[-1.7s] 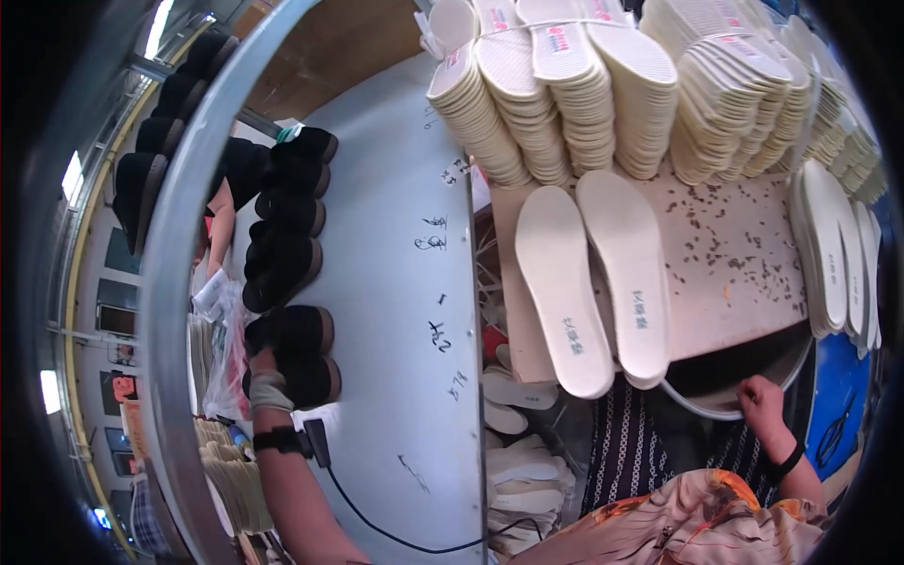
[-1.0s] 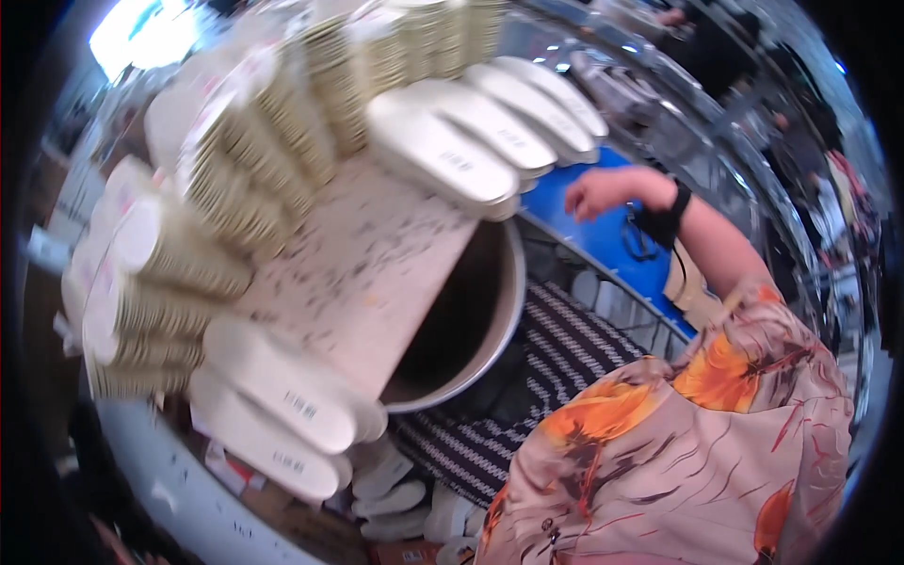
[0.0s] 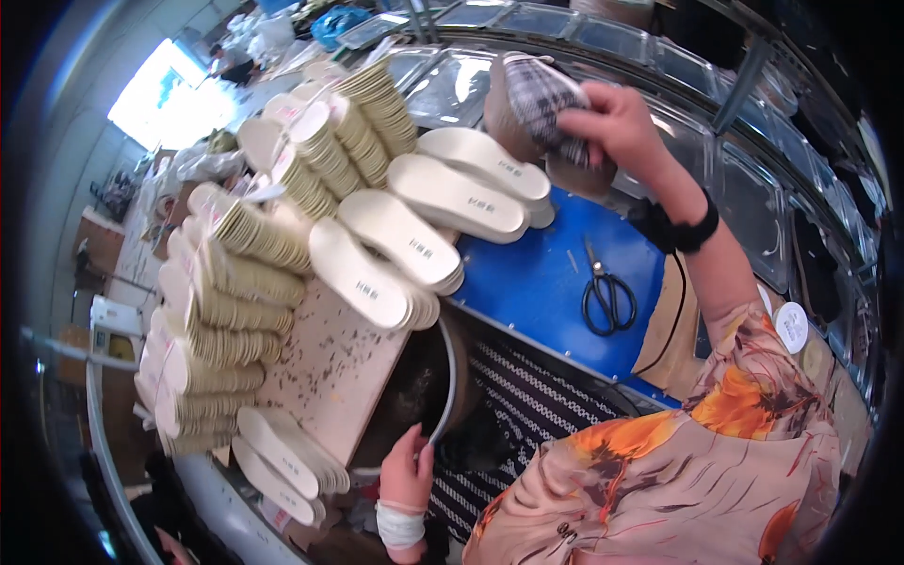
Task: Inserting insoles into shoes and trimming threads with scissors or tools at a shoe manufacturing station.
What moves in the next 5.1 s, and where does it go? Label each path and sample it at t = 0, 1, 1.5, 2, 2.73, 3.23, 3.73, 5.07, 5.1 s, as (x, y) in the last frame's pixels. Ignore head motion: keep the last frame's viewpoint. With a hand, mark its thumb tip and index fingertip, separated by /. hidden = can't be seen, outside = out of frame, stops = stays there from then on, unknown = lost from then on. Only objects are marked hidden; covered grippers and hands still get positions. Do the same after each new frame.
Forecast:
pair of grey-purple plaid shoes: (544, 120) (364, 409) (371, 392) (368, 436) (395, 496) (387, 482) (392, 473) (356, 456) (357, 456)
black-handled scissors: (605, 292) (605, 292) (605, 292) (587, 280) (436, 443) (448, 436) (439, 435) (411, 463) (411, 461)
left hand: (429, 448)/(418, 427) (363, 416)/(364, 433) (364, 416)/(366, 421) (359, 481)/(359, 471) (378, 519)/(372, 501) (374, 512)/(368, 496) (377, 497)/(376, 486) (350, 495)/(361, 469) (350, 495)/(361, 469)
right hand: (558, 116)/(566, 126) (601, 276)/(608, 256) (625, 247)/(631, 251) (582, 276)/(595, 270) (460, 459)/(430, 425) (472, 455)/(444, 423) (462, 450)/(442, 424) (435, 467)/(410, 447) (435, 466)/(409, 447)

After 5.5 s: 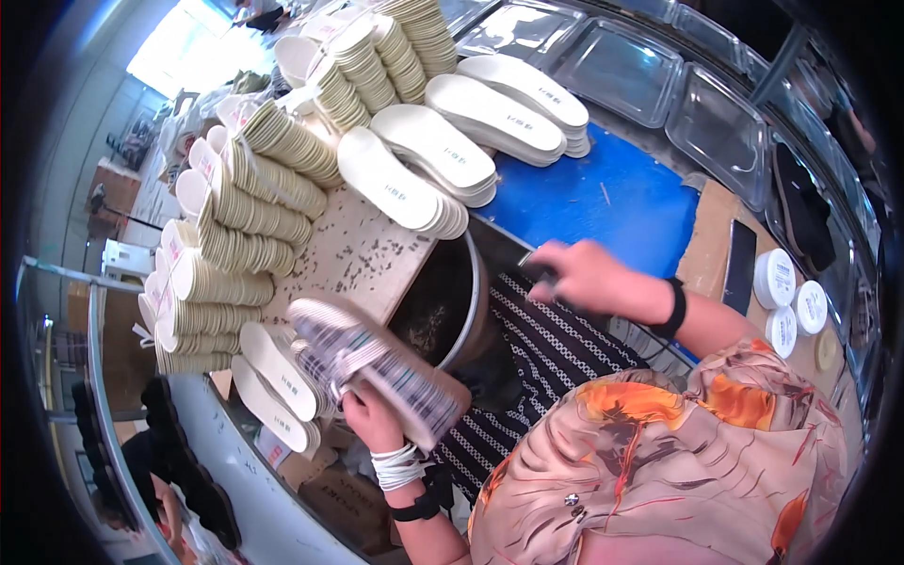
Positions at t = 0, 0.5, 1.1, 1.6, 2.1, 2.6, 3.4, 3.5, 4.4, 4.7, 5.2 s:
pair of grey-purple plaid shoes: (374, 370) (401, 372) (401, 372) (401, 372) (394, 359) outside hidden hidden hidden hidden hidden
black-handled scissors: (544, 274) (648, 230) stops
pair of black slip-on shoes with blue-dotted soles: (801, 209) (801, 209) (801, 209) (801, 209) (801, 209) (801, 209) (801, 209) (801, 209) (771, 156) (796, 122) (383, 338)
left hand: (363, 379)/(361, 374) (443, 236)/(405, 214) (297, 135)/(292, 134) (356, 76)/(338, 69) (491, 414)/(434, 385) unknown
right hand: (534, 296)/(533, 261) (536, 199)/(531, 175) (399, 101)/(395, 87) (366, 45)/(363, 41) (407, 193)/(381, 180) (313, 307)/(282, 304) (359, 455)/(331, 444) (379, 441)/(351, 430) (767, 194)/(774, 184) (716, 114)/(711, 117) (443, 416)/(426, 402)

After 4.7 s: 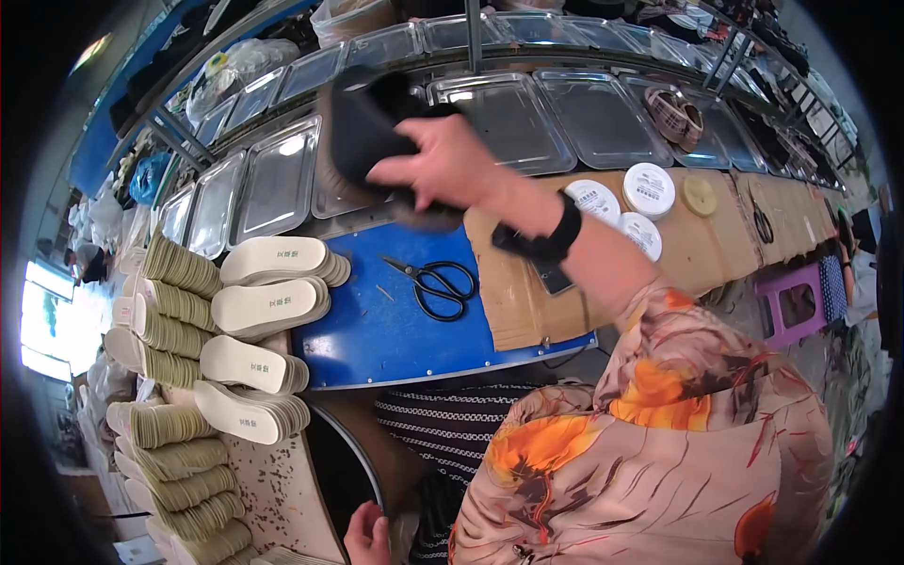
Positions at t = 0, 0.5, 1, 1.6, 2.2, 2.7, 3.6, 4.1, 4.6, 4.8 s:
black-handled scissors: (435, 284) (435, 284) (435, 284) (436, 270) (346, 527) (366, 522) (351, 437) (436, 288) (429, 292) (429, 292)
pair of black slip-on shoes with blue-dotted soles: (384, 145) (322, 523) (327, 533) (334, 545) outside outside outside outside (309, 531) (316, 546)
left hand: (384, 517)/(374, 503) (355, 541)/(337, 545) (337, 496)/(345, 508) (350, 517)/(352, 517) outside outside outside outside (368, 515)/(345, 521) (388, 518)/(380, 532)
right hand: (375, 176)/(389, 168) (406, 543)/(387, 541) (449, 260)/(457, 233) (449, 258)/(435, 231) (385, 523)/(339, 511) (405, 512)/(365, 503) (374, 448)/(359, 434) (420, 291)/(424, 267) (366, 494)/(339, 473) (359, 470)/(336, 452)

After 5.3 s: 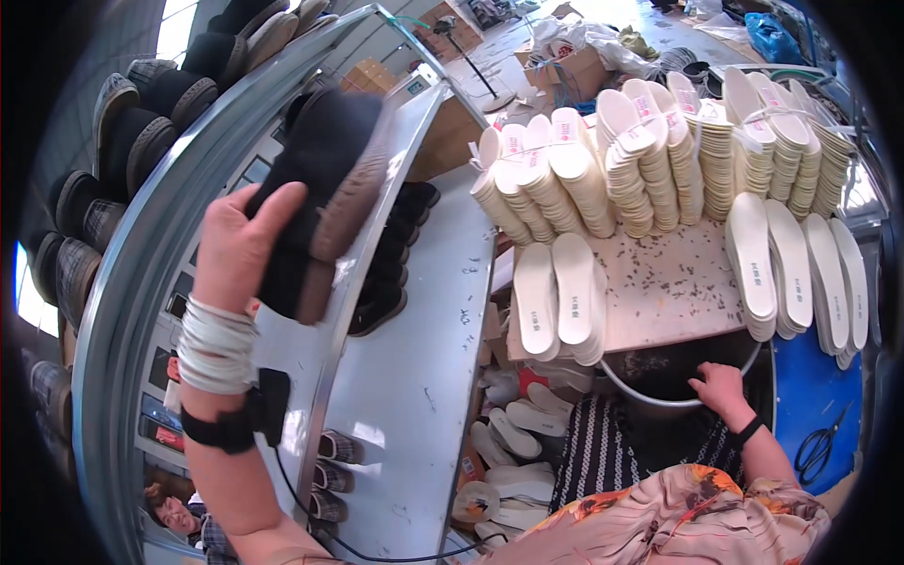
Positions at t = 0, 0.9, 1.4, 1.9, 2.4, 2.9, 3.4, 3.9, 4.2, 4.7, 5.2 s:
black-handled scissors: (818, 448) (818, 448) (818, 448) (818, 448) (818, 448) (817, 443) (824, 432) (696, 402) (707, 424) (709, 431) (683, 421)
pair of black slip-on shoes with blue-dotted soles: (322, 198) hidden hidden hidden hidden hidden hidden (403, 250) stops
pair of pink plaid shoes: hidden hidden hidden hidden (682, 369) (677, 351) (647, 377) (614, 412) (624, 396) (594, 376) (601, 374)
left hand: (309, 189)/(304, 201) (369, 169)/(376, 146) (707, 405)/(726, 386) (682, 400)/(692, 385) (619, 352)/(628, 348) (646, 354)/(631, 353) (611, 378)/(616, 373) (586, 417)/(596, 401) (593, 403)/(599, 389) (561, 379)/(580, 372) (567, 388)/(599, 381)

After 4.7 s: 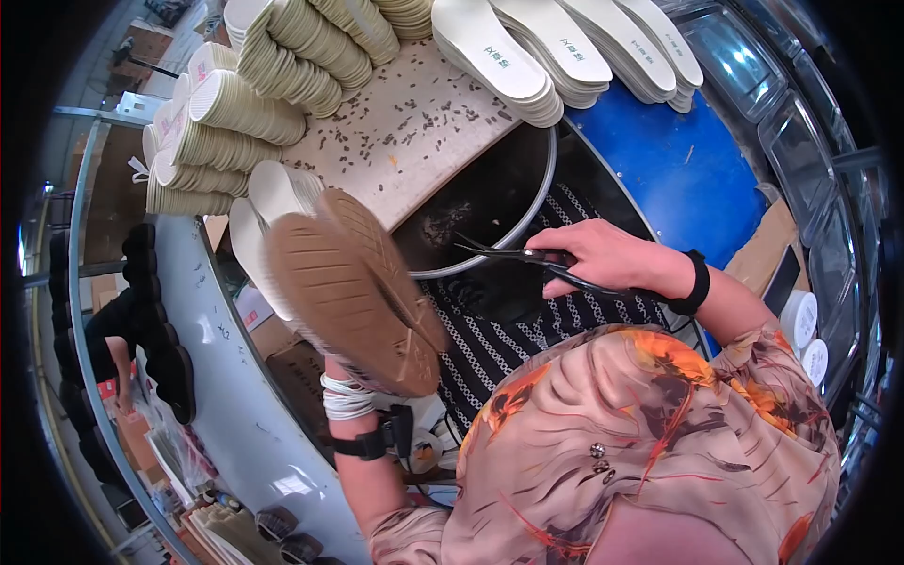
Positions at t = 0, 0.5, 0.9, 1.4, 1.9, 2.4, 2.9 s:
black-handled scissors: (551, 260) (504, 271) (487, 289) (560, 223) (599, 231) (454, 308) (489, 282)
pair of pink plaid shoes: (360, 294) (359, 287) (376, 269) (418, 210) (422, 227) hidden outside
left hand: (337, 320)/(353, 295) (350, 324)/(379, 289) (359, 304)/(392, 268) (417, 231)/(404, 228) (470, 292)/(442, 284) unknown
right hand: (544, 295)/(533, 251) (523, 286)/(509, 254) (509, 315)/(486, 267) (559, 259)/(550, 225) (576, 231)/(564, 204) (455, 315)/(425, 287) (476, 301)/(458, 270)

